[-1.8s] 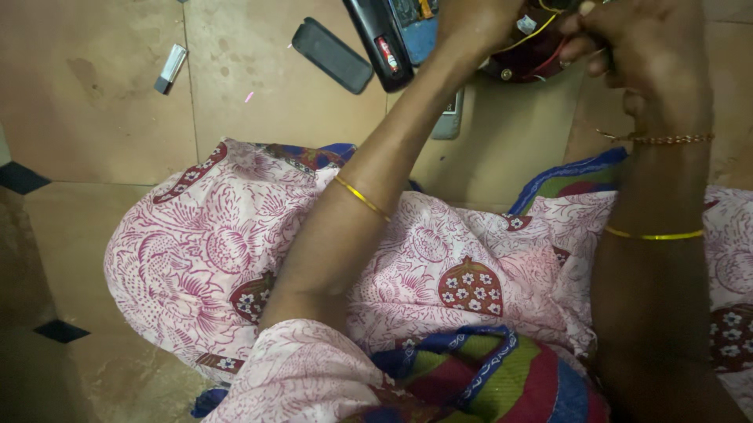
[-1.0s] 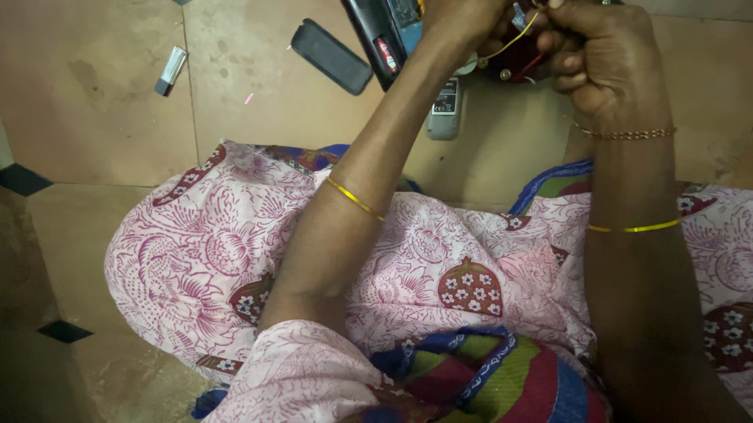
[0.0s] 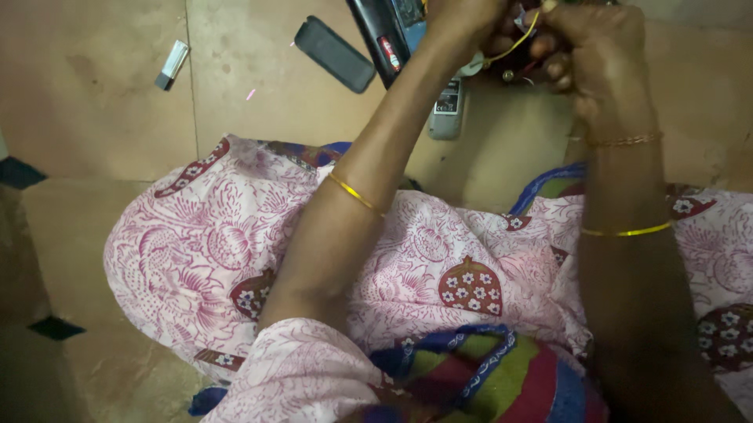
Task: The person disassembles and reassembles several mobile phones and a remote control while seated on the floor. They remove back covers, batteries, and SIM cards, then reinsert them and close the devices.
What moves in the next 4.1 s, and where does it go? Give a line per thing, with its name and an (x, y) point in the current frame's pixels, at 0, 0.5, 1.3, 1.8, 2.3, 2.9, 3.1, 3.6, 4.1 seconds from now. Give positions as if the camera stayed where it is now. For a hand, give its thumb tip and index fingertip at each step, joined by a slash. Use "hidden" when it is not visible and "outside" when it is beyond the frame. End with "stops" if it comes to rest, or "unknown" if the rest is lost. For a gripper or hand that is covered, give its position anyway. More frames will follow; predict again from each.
white cylindrical capacitor: (469, 66) (473, 78) (558, 61) (583, 36) outside hidden hidden hidden hidden
left hand: outside/(508, 6) outside (534, 67)/(567, 35) (544, 38)/(560, 0) outside unknown
right hand: (548, 6)/(543, 25) (504, 62)/(490, 69) (589, 20)/(539, 62) (637, 1)/(592, 18) (629, 6)/outside outside outside outside outside

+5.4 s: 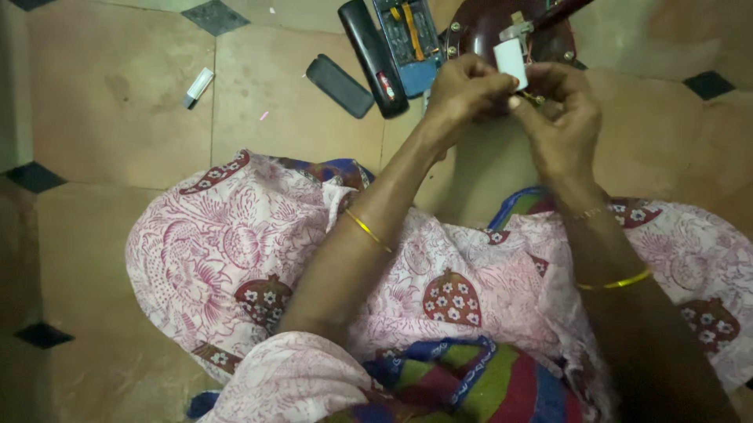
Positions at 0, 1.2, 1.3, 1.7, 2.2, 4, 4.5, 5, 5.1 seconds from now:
maroon ceiling fan motor: (508, 29) (513, 65) (511, 68) (512, 73) (510, 79) hidden (546, 24) stops
white cylindrical capacitor: (511, 63) (523, 53) (528, 52) (524, 48) (524, 50) hidden hidden hidden hidden
grey feature phone: (436, 135) (436, 135) (436, 135) (436, 135) (436, 135) (436, 135) (460, 137) (504, 88) (502, 77)
flat phone battery: (437, 130) (437, 130) (437, 130) (437, 130) (437, 130) (437, 130) (455, 135) (505, 84) (503, 77)
left hand: (509, 80)/(496, 84) (491, 82)/(508, 26) (494, 81)/(510, 28) (495, 81)/(505, 33) (494, 81)/(507, 38) (430, 42)/(429, 23) (417, 89)/(413, 67) (475, 122)/(476, 77) (481, 107)/(480, 50)
right hand: (519, 102)/(540, 74) (533, 88)/(547, 67) (536, 89)/(547, 66) (528, 79)/(543, 68) (522, 74)/(546, 68) unknown

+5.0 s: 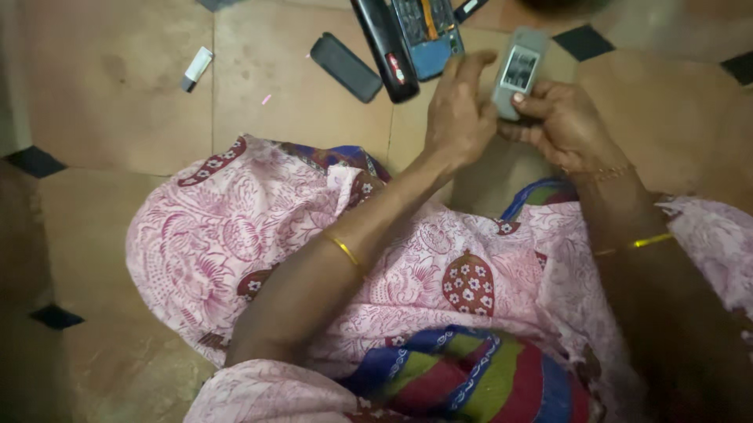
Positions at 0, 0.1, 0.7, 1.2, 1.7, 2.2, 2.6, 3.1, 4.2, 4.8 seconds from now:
grey feature phone: (519, 73) (519, 61) (554, 16) (544, 38) (536, 41) (516, 47) (514, 62) (512, 61) (508, 44) (508, 44)
flat phone battery: (519, 69) (517, 63) (527, 43) (521, 55) (517, 57) (467, 36) (467, 76) (471, 91) (467, 99) (467, 99)
black remote control: (385, 42) (385, 42) (385, 42) (385, 42) (385, 42) hidden hidden hidden (404, 66) (377, 29)
left hand: (486, 109)/(489, 61) (492, 93)/(494, 31) (513, 74)/(518, 3) (512, 82)/(525, 13) (507, 82)/(521, 16) (450, 37)/(447, 44) (458, 80)/(469, 67) (470, 89)/(471, 75) (401, 19)/(356, 23) (400, 27)/(383, 40)
right hand: (516, 97)/(504, 96) (517, 96)/(503, 85) (533, 83)/(520, 42) (529, 90)/(519, 44) (527, 92)/(513, 52) (527, 87)/(512, 61) (524, 88)/(515, 71) (517, 87)/(522, 63) (465, 98)/(466, 75) (409, 90)/(417, 72)

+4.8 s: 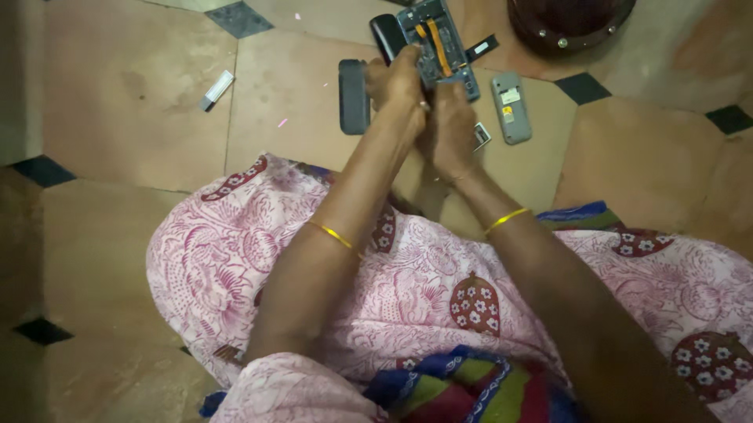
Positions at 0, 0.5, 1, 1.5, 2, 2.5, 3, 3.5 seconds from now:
black remote control: (393, 49) (450, 96) (453, 50) (448, 34) (514, 22) (579, 105) (574, 106) (486, 21)
red cylindrical battery: hidden (473, 142) (513, 104) (498, 106) hidden hidden hidden (498, 112)
left hand: (415, 48)/(396, 59) (454, 87)/(448, 88) (438, 48)/(443, 44) (425, 34)/(421, 26) (511, 57)/(507, 25) (567, 101)/(574, 72) (561, 127)/(588, 101) (489, 37)/(476, 14)
right hand: (420, 109)/(429, 92) (471, 153)/(477, 131) (517, 116)/(523, 98) (502, 114)/(504, 102) (537, 82)/(514, 73) (550, 77)/(512, 63) (537, 61)/(507, 52) (514, 104)/(500, 76)

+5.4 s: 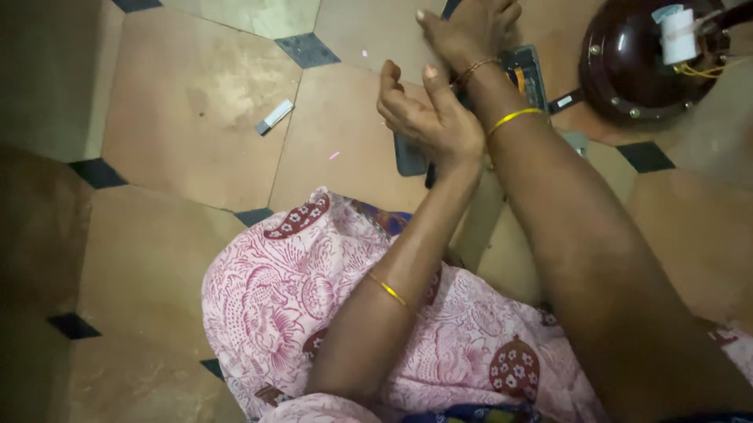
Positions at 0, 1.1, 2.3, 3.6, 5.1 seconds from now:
mint green smartphone: hidden (577, 243) (542, 203) (535, 227) (569, 258)
smartphone display panel: hidden (591, 246) (577, 216) (645, 218) (683, 221)
left hand: (433, 69)/(391, 64) (584, 220)/(575, 192) (576, 178)/(565, 150) (561, 169)/(574, 187) (615, 202)/(641, 221)
right hand: (426, 19)/outside (568, 299)/(551, 235) (571, 250)/(561, 207) (663, 245)/(694, 203) (703, 215)/(684, 198)

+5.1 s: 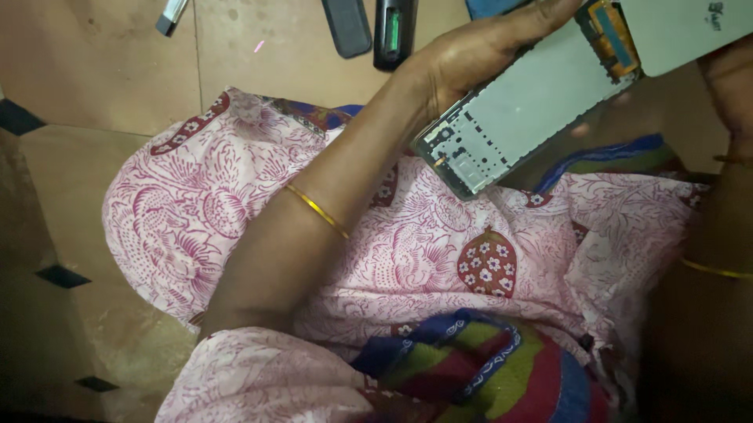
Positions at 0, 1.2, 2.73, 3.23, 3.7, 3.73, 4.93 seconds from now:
mint green smartphone: (524, 103) (521, 96) (513, 59) (517, 63) (531, 60) (531, 60) (590, 44)
left hand: outside/(620, 32) outside/(590, 29) unknown
right hand: (715, 7)/outside (637, 5)/outside (555, 102)/(633, 6) (551, 91)/outside (547, 58)/(552, 36) (542, 64)/(549, 32) (669, 23)/(564, 3)

